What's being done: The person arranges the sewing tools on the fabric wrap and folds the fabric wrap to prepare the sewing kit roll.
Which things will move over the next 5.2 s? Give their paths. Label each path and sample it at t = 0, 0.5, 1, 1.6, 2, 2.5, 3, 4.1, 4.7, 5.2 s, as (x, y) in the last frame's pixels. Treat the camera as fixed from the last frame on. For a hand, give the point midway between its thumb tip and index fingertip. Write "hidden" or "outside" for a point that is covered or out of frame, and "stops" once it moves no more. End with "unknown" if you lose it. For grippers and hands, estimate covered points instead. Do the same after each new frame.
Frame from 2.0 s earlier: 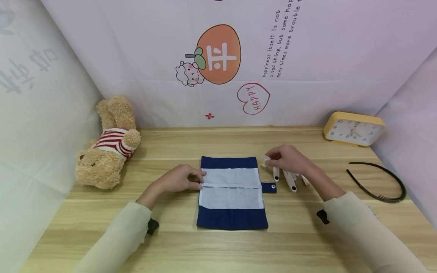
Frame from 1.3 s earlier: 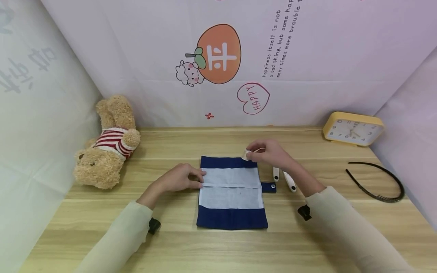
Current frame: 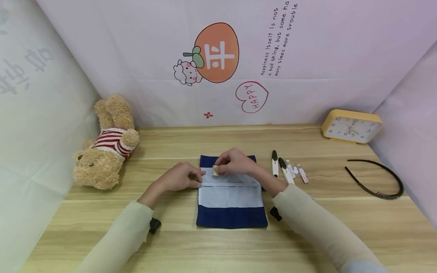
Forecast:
small cream thread spool: (215, 171) (209, 175) (206, 177) (206, 177) (206, 179) (206, 183) (206, 182) (206, 182) hidden hidden
left hand: (206, 186) (206, 187) (206, 185) (205, 183) (206, 183) (206, 183) (208, 181) (217, 184) stops
right hand: (219, 169) (213, 173) (210, 175) (210, 176) (210, 178) (209, 180) (214, 174) (258, 155) (270, 154) (274, 155)

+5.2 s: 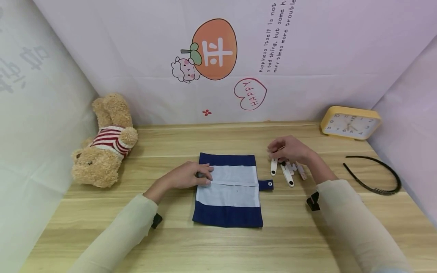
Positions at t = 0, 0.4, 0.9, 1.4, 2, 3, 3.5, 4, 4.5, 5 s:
white thread snips with black cap: (274, 165) (273, 162) (271, 160) (265, 153) (250, 151) (227, 157) (222, 159) (218, 162) (218, 169) (219, 175)
right hand: (273, 153) (276, 153) (275, 150) (267, 141) (253, 139) (231, 144) (227, 147) (223, 151) (222, 157) (223, 162)

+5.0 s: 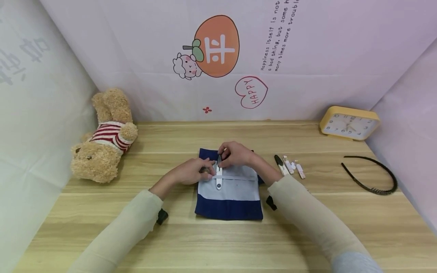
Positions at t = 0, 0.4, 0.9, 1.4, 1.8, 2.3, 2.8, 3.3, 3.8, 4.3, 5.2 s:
white thread snips with black cap: (219, 173) (220, 179) (220, 181) stops
white thread snips with black cap: (282, 167) (282, 167) (282, 167) (282, 167) (282, 167) (282, 167) (282, 167) (282, 167) (284, 170) (282, 166) (267, 153)
left hand: (217, 177) (216, 178) (216, 177) (222, 169) (228, 170) (229, 174) (228, 177) unknown
right hand: (223, 160) (223, 167) (223, 168) (232, 158) (249, 154) (271, 151) (283, 154) (284, 158) (280, 159) (278, 152) (268, 138)

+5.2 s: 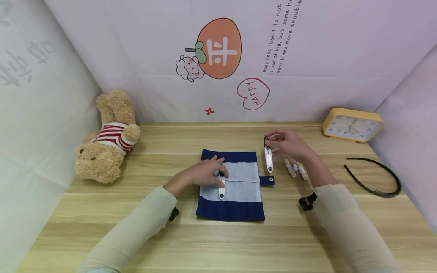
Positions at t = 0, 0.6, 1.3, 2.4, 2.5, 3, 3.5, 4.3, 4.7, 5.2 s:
white thread snips with black cap: (268, 154) (252, 152) (241, 153) (233, 164) (232, 165) (232, 172) (232, 177) (232, 183) stops
right hand: (270, 140) (257, 139) (248, 139) (238, 151) (237, 152) (236, 159) (235, 165) (236, 169) (244, 162) (261, 156)

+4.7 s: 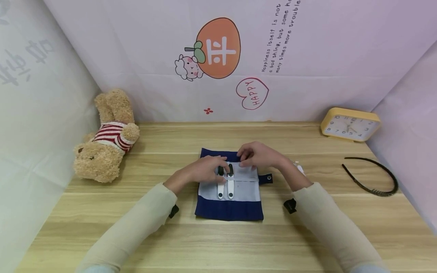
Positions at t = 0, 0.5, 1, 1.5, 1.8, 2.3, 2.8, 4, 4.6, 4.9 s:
slim white sewing clip: (289, 168) (289, 168) (289, 168) (289, 168) (289, 167) (285, 163) (275, 157) (247, 161) (240, 167) (240, 168)
right hand: (243, 161) (260, 156) (277, 153) (288, 160) (287, 163) (286, 155) (277, 149) (253, 153) (247, 160) (247, 161)

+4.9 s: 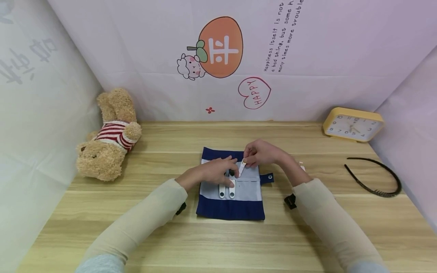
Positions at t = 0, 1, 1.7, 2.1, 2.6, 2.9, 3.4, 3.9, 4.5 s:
slim white sewing clip: (242, 168) (240, 174) (239, 180) stops
left hand: (240, 182) (240, 183) (239, 183) (240, 182) (245, 176) (250, 175) (251, 178) (250, 180) (249, 181)
right hand: (249, 161) (245, 165) (245, 172) (245, 171) (264, 162) (276, 159) (295, 159) (298, 164) (298, 165)

